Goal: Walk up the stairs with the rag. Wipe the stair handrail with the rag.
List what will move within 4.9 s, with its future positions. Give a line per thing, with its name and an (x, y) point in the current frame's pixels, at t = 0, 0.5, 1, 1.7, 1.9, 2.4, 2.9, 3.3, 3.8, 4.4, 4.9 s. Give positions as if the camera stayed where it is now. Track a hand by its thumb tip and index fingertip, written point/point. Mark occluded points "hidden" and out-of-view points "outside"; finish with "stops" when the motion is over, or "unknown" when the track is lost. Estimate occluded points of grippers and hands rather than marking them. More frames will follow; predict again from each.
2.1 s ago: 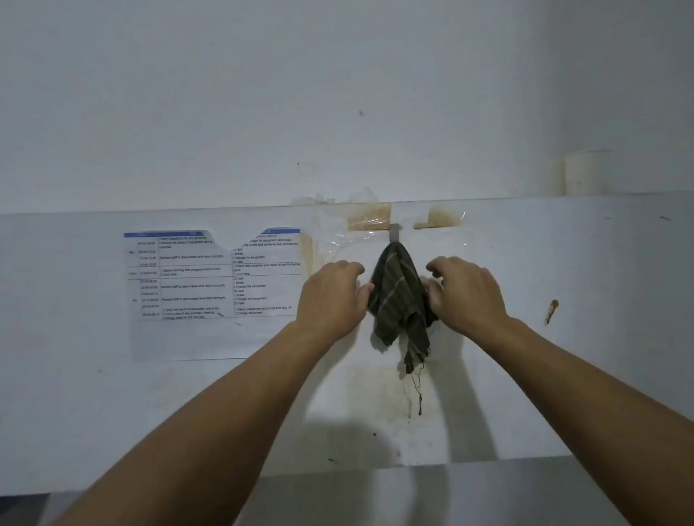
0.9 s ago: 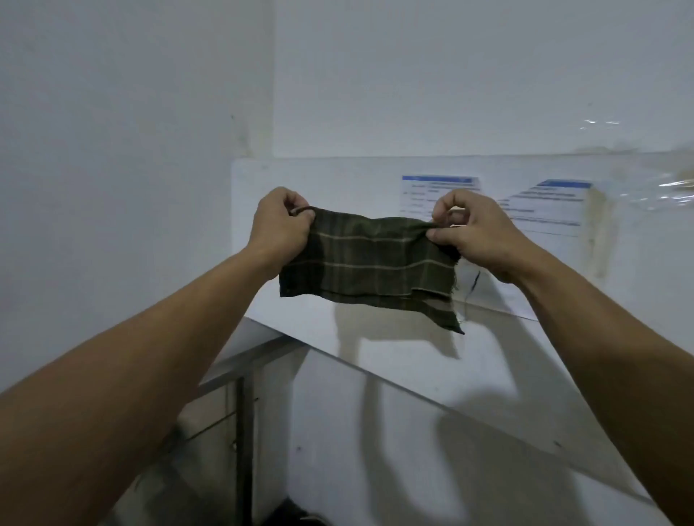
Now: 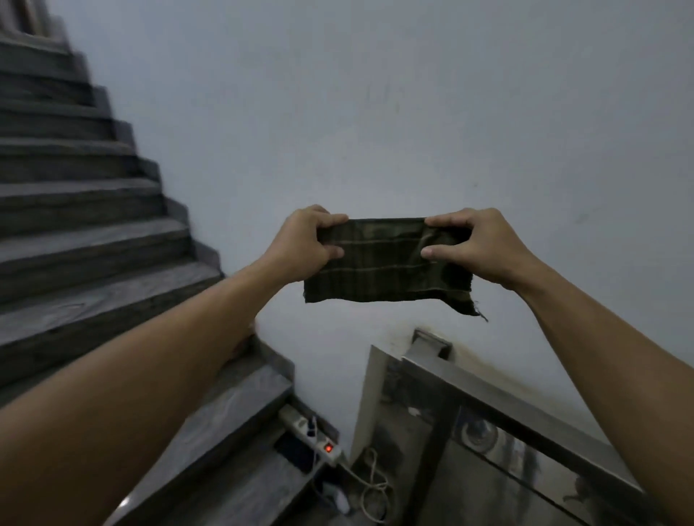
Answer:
green plaid rag: (386, 261) (107, 220) outside outside outside outside outside outside outside outside outside
left hand: (343, 249)/(345, 218) (32, 216)/(38, 179) outside outside outside outside outside outside outside outside outside
right hand: (422, 253)/(424, 224) (148, 207)/(139, 176) outside outside outside outside outside outside outside outside outside

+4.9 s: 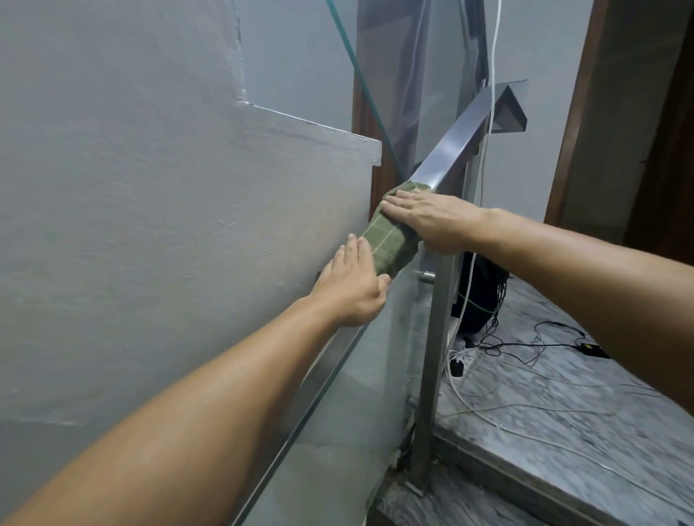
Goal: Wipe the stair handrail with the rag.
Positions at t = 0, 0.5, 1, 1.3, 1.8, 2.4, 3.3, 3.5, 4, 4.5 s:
green plaid rag: (388, 241) (294, 375) outside outside hidden hidden hidden hidden hidden hidden
left hand: (385, 274)/(357, 237) (278, 433)/(247, 365) outside outside unknown
right hand: (421, 230)/(385, 201) (334, 359)/(284, 314) outside outside unknown

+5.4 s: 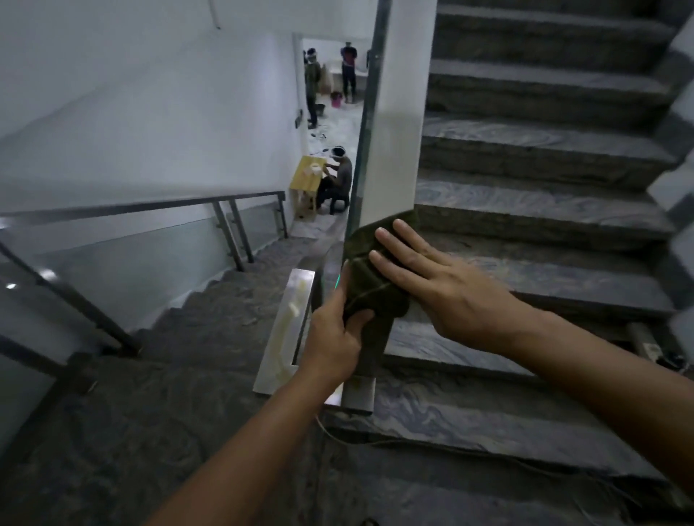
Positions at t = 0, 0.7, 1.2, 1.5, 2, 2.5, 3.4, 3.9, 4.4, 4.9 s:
green plaid rag: (376, 271) (364, 330) (331, 393) (305, 383) (302, 375) (290, 354) (301, 301) (282, 329) (298, 379) (362, 413)
left hand: (367, 308)/(356, 268) (335, 356)/(351, 314) (320, 420)/(324, 372) (288, 379)/(296, 348) (286, 377)/(292, 331) (289, 333)/(302, 305) (306, 282)/(316, 274) (280, 311)/(294, 286) (278, 376)/(281, 344) (313, 437)/(339, 405)
right hand: (420, 287)/(375, 249) (377, 354)/(366, 328) (349, 410)/(355, 379) (314, 407)/(320, 374) (304, 407)/(321, 382) (272, 393)/(282, 362) (279, 327)/(293, 300) (255, 366)/(270, 335) (322, 412)/(314, 388) (391, 440)/(382, 415)

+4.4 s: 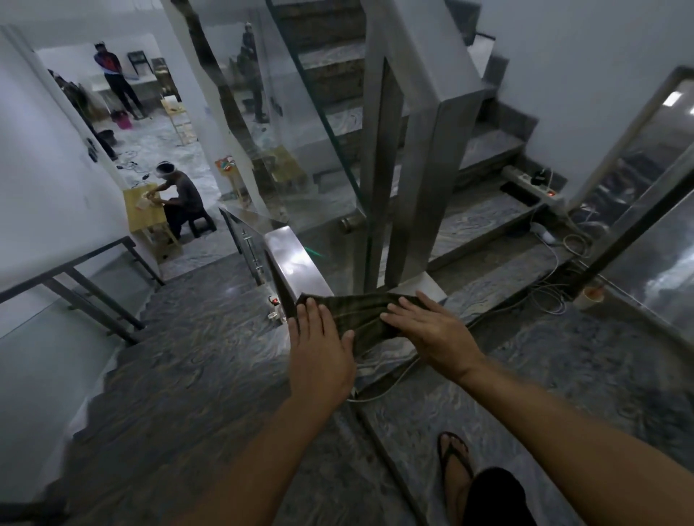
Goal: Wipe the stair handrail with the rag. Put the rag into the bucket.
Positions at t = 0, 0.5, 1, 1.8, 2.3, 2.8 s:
green plaid rag: (363, 317) (438, 304) (509, 305) outside outside outside
left hand: (346, 324)/(319, 299) (410, 360)/(412, 316) (473, 296)/(473, 290) outside outside outside
right hand: (404, 332)/(384, 315) (479, 304)/(457, 291) (558, 323)/(543, 300) outside outside outside

